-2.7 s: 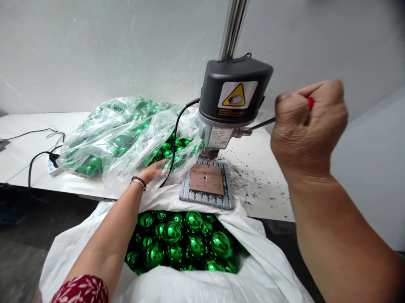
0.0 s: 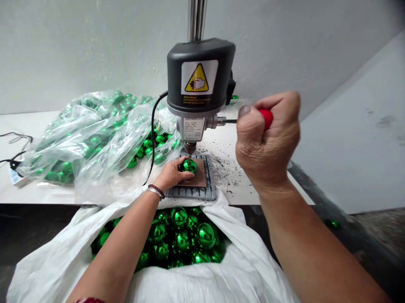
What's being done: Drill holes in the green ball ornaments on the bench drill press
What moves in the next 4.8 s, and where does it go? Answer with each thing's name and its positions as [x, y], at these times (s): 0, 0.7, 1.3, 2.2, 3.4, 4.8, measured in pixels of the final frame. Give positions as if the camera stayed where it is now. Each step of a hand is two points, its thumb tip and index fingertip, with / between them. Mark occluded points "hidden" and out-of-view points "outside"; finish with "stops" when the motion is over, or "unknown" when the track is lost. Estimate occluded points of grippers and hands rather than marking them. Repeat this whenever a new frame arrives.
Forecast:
drill press feed lever with red knob: [265, 119] [256, 137] [245, 158] [264, 90] [262, 97] [264, 98]
shiny green ball ornament: hidden hidden hidden hidden [165, 161] [183, 171]
left hand: [193, 175]/[191, 160] [193, 175]/[191, 160] [193, 175]/[190, 160] [132, 163]/[135, 156] [164, 159]/[164, 162] [180, 176]/[180, 162]
right hand: [246, 107]/[250, 113] [239, 129]/[244, 131] [232, 146]/[236, 145] [246, 71]/[246, 90] [247, 82]/[249, 94] [250, 84]/[253, 97]

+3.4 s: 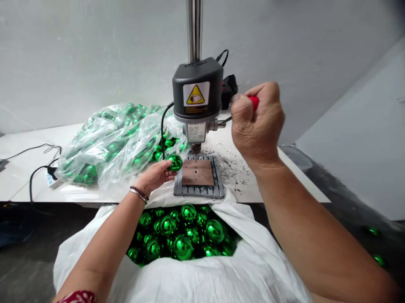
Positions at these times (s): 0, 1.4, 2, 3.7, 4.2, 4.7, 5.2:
drill press feed lever with red knob: [253, 104] [254, 105] [244, 77] stops
shiny green ball ornament: [175, 162] [191, 172] [240, 166] [193, 165] [196, 167] stops
left hand: [174, 161]/[174, 163] [189, 175]/[188, 164] [198, 186]/[203, 183] unknown
right hand: [237, 94]/[242, 102] [239, 96]/[244, 104] [232, 166]/[234, 160] [203, 168]/[198, 164] [200, 167]/[195, 162] [200, 165]/[199, 162] [220, 149]/[219, 149]

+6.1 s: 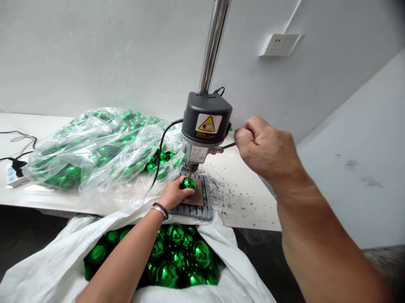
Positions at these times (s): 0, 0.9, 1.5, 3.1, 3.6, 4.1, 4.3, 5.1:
drill press feed lever with red knob: [248, 137] [242, 169] [248, 164] [253, 140] [253, 140] [254, 145] [253, 149] [242, 178]
shiny green ball ornament: hidden hidden hidden [178, 179] [185, 181] [188, 186] stops
left hand: [193, 191]/[191, 183] [193, 192]/[190, 181] [193, 192]/[191, 183] [180, 178]/[178, 177] [188, 186]/[184, 178] [191, 193]/[190, 179] stops
right hand: [240, 129]/[241, 138] [235, 162]/[235, 167] [236, 156]/[238, 161] [240, 132]/[244, 137] [241, 131]/[245, 138] [242, 136]/[246, 142] [241, 140]/[245, 146] [232, 168]/[234, 171]

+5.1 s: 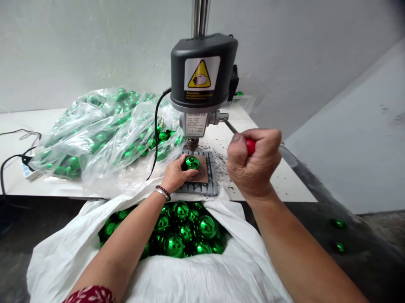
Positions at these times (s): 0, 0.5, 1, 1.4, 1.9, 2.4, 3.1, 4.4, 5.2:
drill press feed lever with red knob: [249, 146] [244, 154] [268, 85] [264, 87] [268, 89] [269, 96] stops
shiny green ball ornament: [192, 163] [191, 164] [189, 165] [179, 173] hidden hidden hidden hidden hidden
shiny green ball ornament: hidden hidden hidden hidden hidden hidden [169, 163] [187, 161] [190, 161]
left hand: [197, 171]/[193, 157] [197, 171]/[193, 159] [195, 171]/[191, 163] [182, 184]/[182, 166] [142, 158]/[146, 153] unknown
right hand: [236, 137]/[240, 139] [232, 143]/[236, 144] [250, 76]/[252, 89] [246, 79]/[251, 88] [248, 80]/[253, 90] [251, 86]/[252, 96] [248, 86]/[253, 95] [255, 85]/[261, 95] [255, 85]/[259, 96]

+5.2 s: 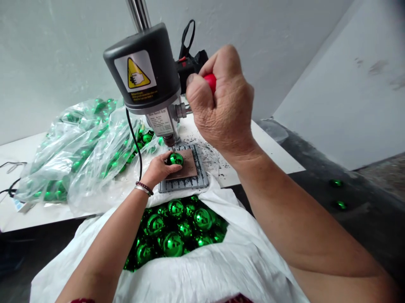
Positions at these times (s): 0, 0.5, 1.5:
drill press feed lever with red knob: [209, 82] [212, 104] [209, 146]
right hand: [194, 77]/[204, 86] [193, 99]/[199, 104] [198, 141]/[200, 141]

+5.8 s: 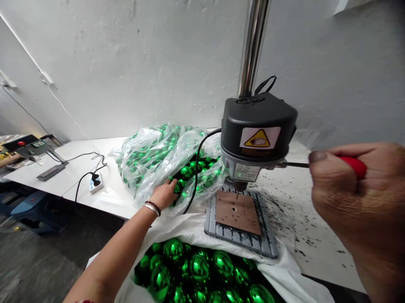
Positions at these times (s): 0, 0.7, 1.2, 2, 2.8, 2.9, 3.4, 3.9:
drill press feed lever with red knob: [351, 167] [351, 170] [354, 174] [347, 170] [357, 173] [359, 173] [349, 200] [323, 222]
shiny green ball ornament: [177, 187] [211, 199] [226, 202] [228, 200] [236, 203] stops
left hand: [175, 194]/[177, 180] [213, 200]/[212, 188] [235, 205]/[232, 198] [237, 203]/[230, 194] [246, 215]/[238, 196] [246, 215]/[237, 196] [247, 216]/[241, 201] [246, 216]/[238, 198]
right hand: [313, 158]/[316, 162] [320, 155]/[319, 159] [330, 159]/[327, 164] [323, 156]/[329, 163] [329, 158]/[332, 165] [331, 158]/[331, 165] [322, 184]/[323, 187] [299, 208]/[304, 210]

